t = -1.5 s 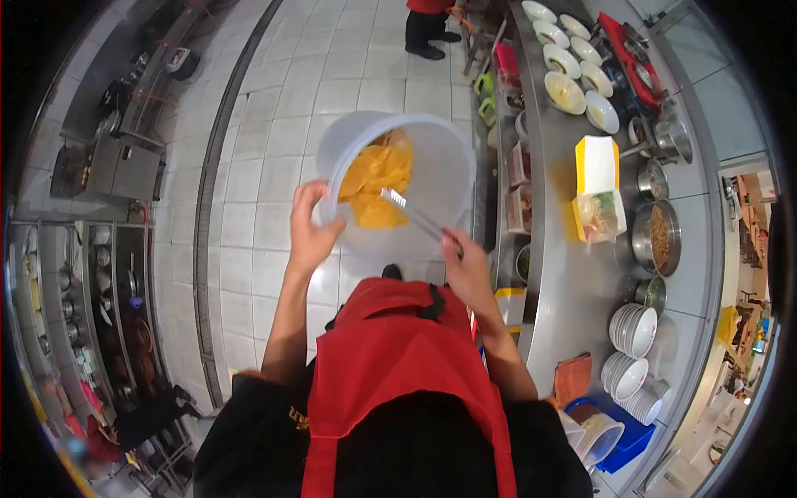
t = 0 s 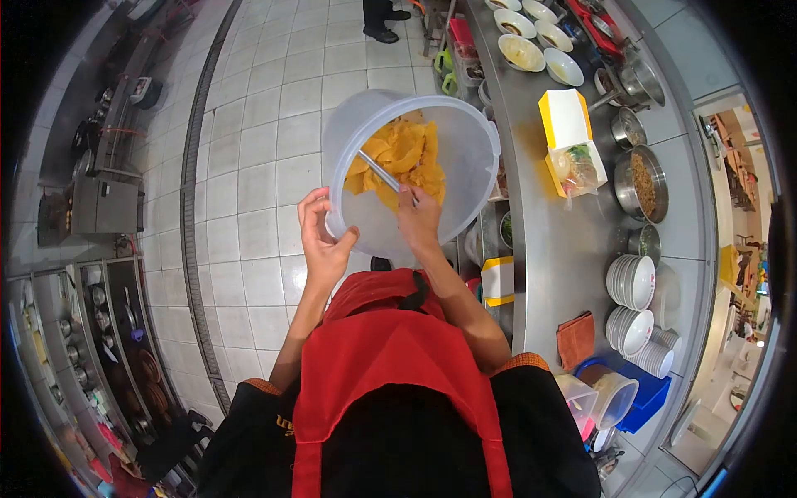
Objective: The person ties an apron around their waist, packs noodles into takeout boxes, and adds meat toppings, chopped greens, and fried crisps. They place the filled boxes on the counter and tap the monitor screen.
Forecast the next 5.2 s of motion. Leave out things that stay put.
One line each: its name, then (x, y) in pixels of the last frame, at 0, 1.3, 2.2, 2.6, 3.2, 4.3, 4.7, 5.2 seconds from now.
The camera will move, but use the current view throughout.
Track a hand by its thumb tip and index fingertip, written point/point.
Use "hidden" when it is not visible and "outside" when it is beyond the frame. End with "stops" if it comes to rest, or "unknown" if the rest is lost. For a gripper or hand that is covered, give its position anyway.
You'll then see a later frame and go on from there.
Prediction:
translucent plastic bucket of crisps: (411, 174) (441, 221) (447, 190) hidden hidden hidden hidden hidden
metal tongs: (387, 178) (488, 237) (456, 167) hidden hidden hidden hidden hidden
yellow and white takeout box with greens and sauce packets: (572, 152) (572, 152) (572, 152) (572, 152) (583, 150) (730, 172) (734, 209) (735, 221)
yellow fried crisp: hidden (584, 168) (584, 168) (584, 168) (587, 169) (726, 194) (732, 226) (735, 236)
left hand: (352, 229)/(336, 205) (384, 240)/(378, 215) (422, 204)/(413, 198) (445, 202)/(440, 199) (543, 140)/(541, 138) (725, 150)/(720, 163) (736, 190)/(733, 194) (737, 205)/(735, 209)
right hand: (405, 189)/(402, 195) (521, 243)/(525, 235) (443, 321)/(450, 321) (454, 268)/(460, 265) (586, 198)/(586, 198) (727, 216)/(718, 211) (733, 237)/(725, 234) (731, 304)/(727, 302)

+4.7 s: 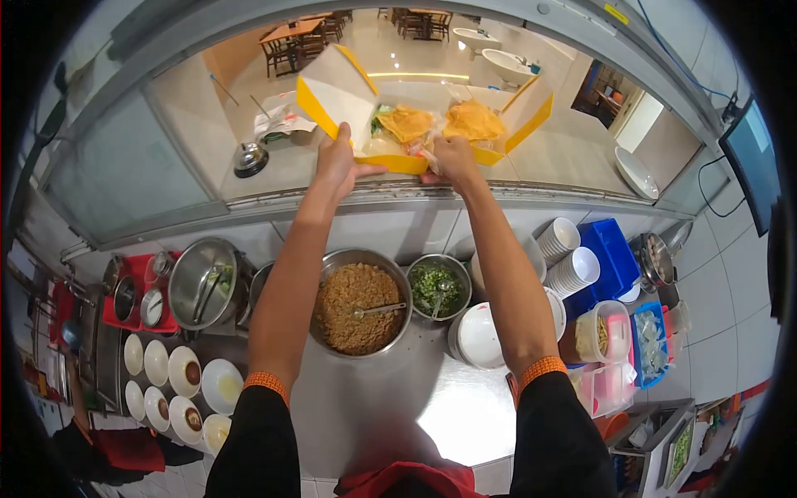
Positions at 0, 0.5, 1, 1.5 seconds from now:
yellow and white takeout box with greens and sauce packets: (380, 127) (398, 116) (391, 116) (391, 116)
yellow fried crisp: (406, 122) (419, 109) stops
left hand: (347, 122)/(354, 122) (372, 113)/(378, 112) (171, 146)/(131, 167) (156, 142)/(154, 138)
right hand: (430, 138)/(424, 155) (527, 138)/(520, 143) (619, 174)/(623, 162) (749, 162)/(751, 143)

